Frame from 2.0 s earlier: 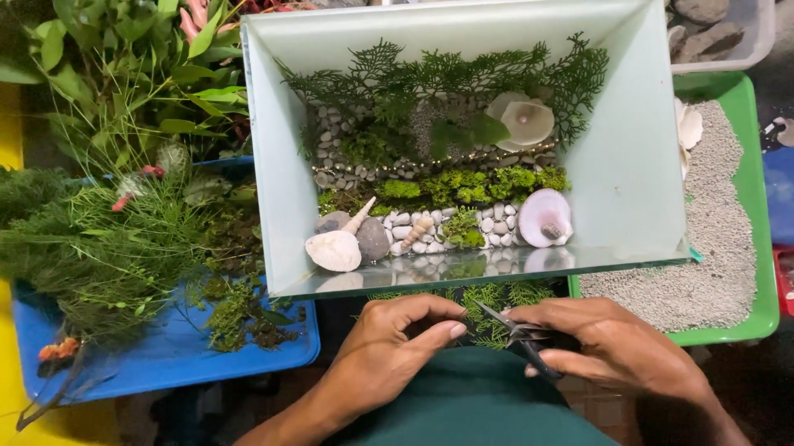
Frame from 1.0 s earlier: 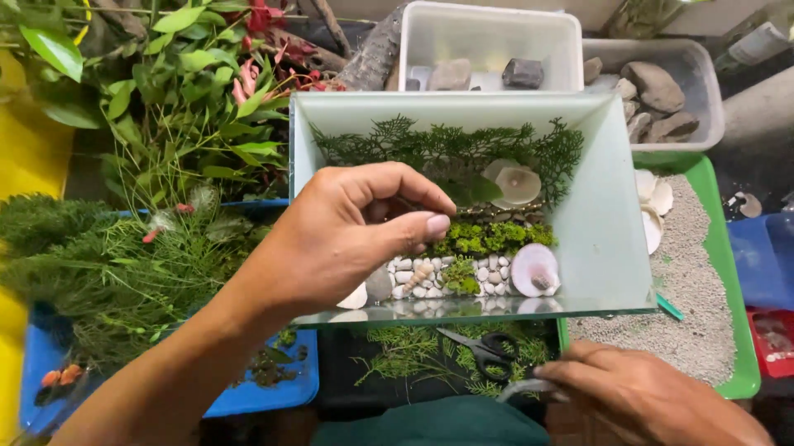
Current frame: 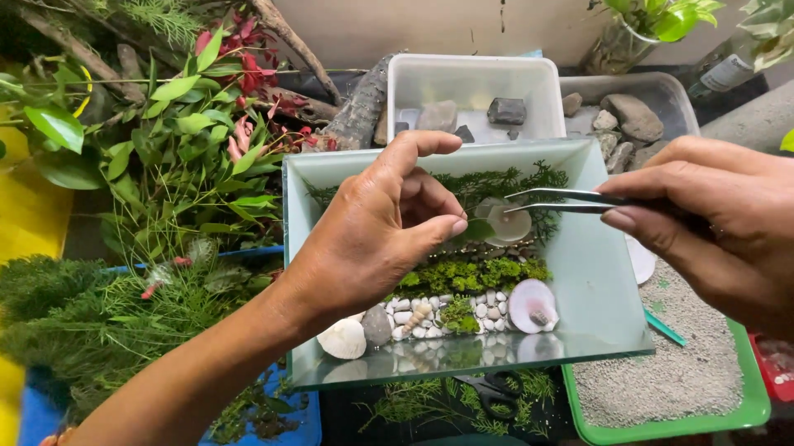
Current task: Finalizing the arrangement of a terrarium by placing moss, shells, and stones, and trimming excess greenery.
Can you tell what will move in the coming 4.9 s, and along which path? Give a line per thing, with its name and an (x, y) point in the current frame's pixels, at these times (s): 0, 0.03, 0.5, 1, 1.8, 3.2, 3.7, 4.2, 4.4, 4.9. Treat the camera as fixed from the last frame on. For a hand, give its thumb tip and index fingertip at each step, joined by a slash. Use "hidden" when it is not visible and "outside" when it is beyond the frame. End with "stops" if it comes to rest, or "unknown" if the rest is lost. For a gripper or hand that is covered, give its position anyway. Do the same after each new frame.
curved metal tweezers: (586, 201) (583, 199) (561, 198) (538, 212) (536, 216) (519, 279) (526, 282) (516, 279) (517, 281) (490, 264)
left hand: (461, 226)/(464, 151) (462, 226)/(464, 151) (464, 225)/(468, 154) (464, 228)/(468, 158) (462, 234)/(471, 166) (364, 288)/(367, 269) (372, 282)/(371, 263) stops
right hand: (611, 212)/(600, 188) (611, 210)/(599, 186) (583, 209)/(577, 193) (555, 225)/(554, 208) (554, 227)/(552, 214) (536, 289)/(542, 278) (550, 285)/(563, 294) (541, 281)/(555, 296) (541, 284)/(561, 297) (521, 265)/(528, 277)

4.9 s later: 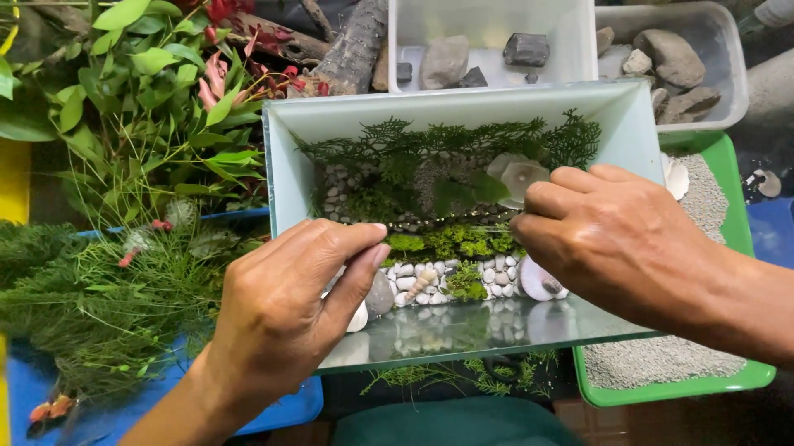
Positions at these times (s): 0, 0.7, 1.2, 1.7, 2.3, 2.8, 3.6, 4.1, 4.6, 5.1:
curved metal tweezers: (506, 228) (513, 236) (476, 254) (409, 256) hidden hidden hidden hidden hidden hidden
left hand: (380, 253)/(381, 236) (382, 254)/(380, 238) (382, 254)/(380, 237) (318, 249)/(321, 215) (310, 241)/(314, 206) (317, 240)/(323, 205) (319, 240)/(325, 209) stops
right hand: (542, 229)/(549, 242) (553, 231)/(567, 254) (505, 249)/(515, 260) (438, 252)/(457, 261) (383, 251)/(390, 259) (371, 245)/(365, 248) (375, 243)/(382, 258) (373, 247)/(382, 260) (381, 250)/(394, 267) (375, 259)/(385, 273)

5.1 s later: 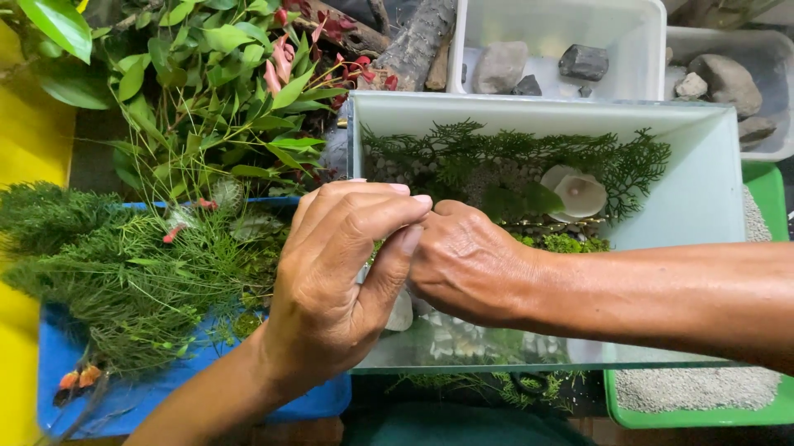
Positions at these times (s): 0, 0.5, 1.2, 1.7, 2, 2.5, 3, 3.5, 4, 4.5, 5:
curved metal tweezers: hidden hidden hidden hidden hidden hidden hidden hidden (504, 245) outside (539, 358)
left hand: (412, 235)/(421, 207) (415, 235)/(421, 208) (412, 235)/(420, 208) (414, 235)/(422, 209) (413, 234)/(422, 207) (413, 235)/(421, 209) (413, 237)/(418, 210) (414, 235)/(419, 208) (382, 258)/(386, 222) (391, 437)/(379, 435) (441, 376)/(436, 362)
right hand: (423, 258)/(433, 273) (419, 253)/(424, 270) (429, 246)/(439, 270) (425, 253)/(437, 273) (425, 250)/(439, 272) (417, 252)/(434, 272) (405, 255)/(416, 270) (435, 247)/(445, 265) (538, 264)/(531, 242) outside/(675, 431) (548, 375)/(547, 358)

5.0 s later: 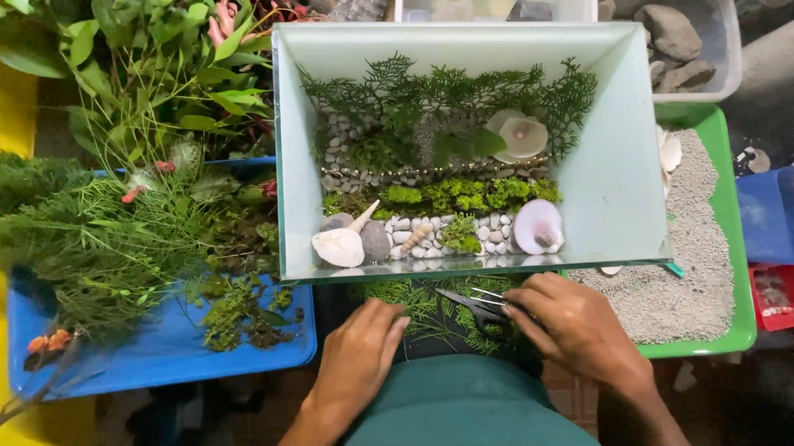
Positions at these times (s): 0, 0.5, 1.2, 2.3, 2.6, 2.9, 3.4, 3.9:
curved metal tweezers: (499, 299) (497, 289) (475, 352) (482, 335) (475, 340) (495, 339) (498, 327) hidden
small green sprig: hidden hidden hidden (450, 316) (457, 322) (419, 316) (462, 320) (452, 316)
left hand: (407, 324)/(403, 312) (450, 303)/(433, 291) (452, 300)/(424, 320) (438, 319)/(439, 299) (443, 316)/(449, 313) (401, 314)/(409, 307) (447, 320)/(453, 305) (439, 313)/(446, 306)
right hand: (507, 313)/(507, 298) (508, 308)/(507, 293) (481, 353)/(491, 343) (476, 327)/(476, 320) (470, 333)/(469, 326) (482, 334)/(483, 328) (480, 332)/(481, 328) (518, 324)/(503, 309)

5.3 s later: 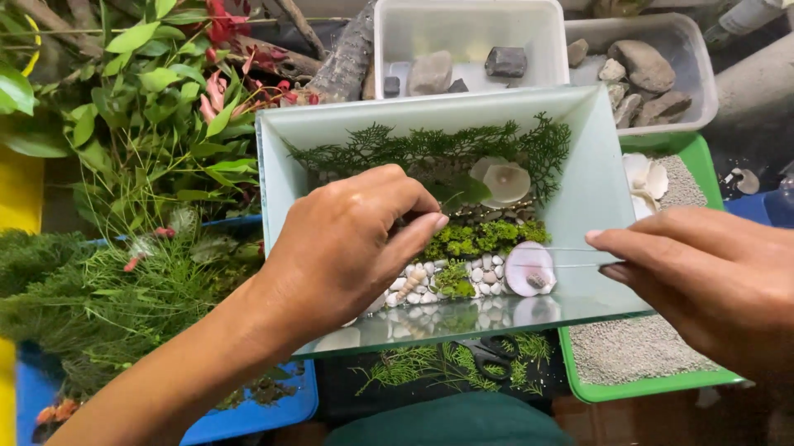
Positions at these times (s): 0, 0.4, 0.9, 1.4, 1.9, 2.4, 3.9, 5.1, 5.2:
curved metal tweezers: (593, 256) (569, 217) (568, 230) (530, 207) (495, 211) (489, 213) (495, 215) (491, 276) (490, 276)
left hand: (440, 220)/(431, 221) (435, 224)/(424, 216) (436, 226)/(436, 202) (424, 232)/(454, 157) (393, 239)/(469, 147) (391, 243)/(471, 155) (400, 241)/(468, 165) (410, 272)/(364, 287) (411, 275)/(364, 291)
right hand: (610, 273)/(595, 235) (596, 233)/(584, 195) (592, 242)/(579, 210) (551, 207)/(536, 185) (530, 209)/(534, 208) (539, 204)/(523, 209) (544, 212)/(527, 216) (531, 294)/(534, 293) (528, 295)/(534, 294)

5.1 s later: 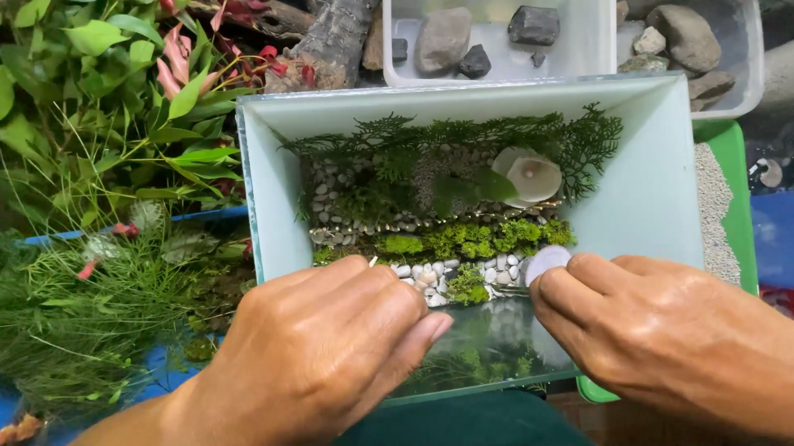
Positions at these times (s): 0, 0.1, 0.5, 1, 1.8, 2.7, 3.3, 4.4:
curved metal tweezers: (519, 291) (517, 291) (514, 289) (511, 290) (504, 289) (510, 276) stops
left hand: (447, 321)/(389, 338) (449, 323)/(389, 342) (446, 321)/(389, 341) (451, 331)/(393, 345) (451, 326)/(392, 343) (446, 321)/(393, 341) (408, 328)/(414, 337) (411, 322)/(410, 329)
right hand: (566, 317)/(567, 313) (563, 318)/(566, 314) (556, 315)/(562, 308) (558, 327)/(549, 309) (554, 320)/(555, 315) (558, 301)/(547, 290) (558, 298)/(561, 301) (550, 297)/(562, 307)

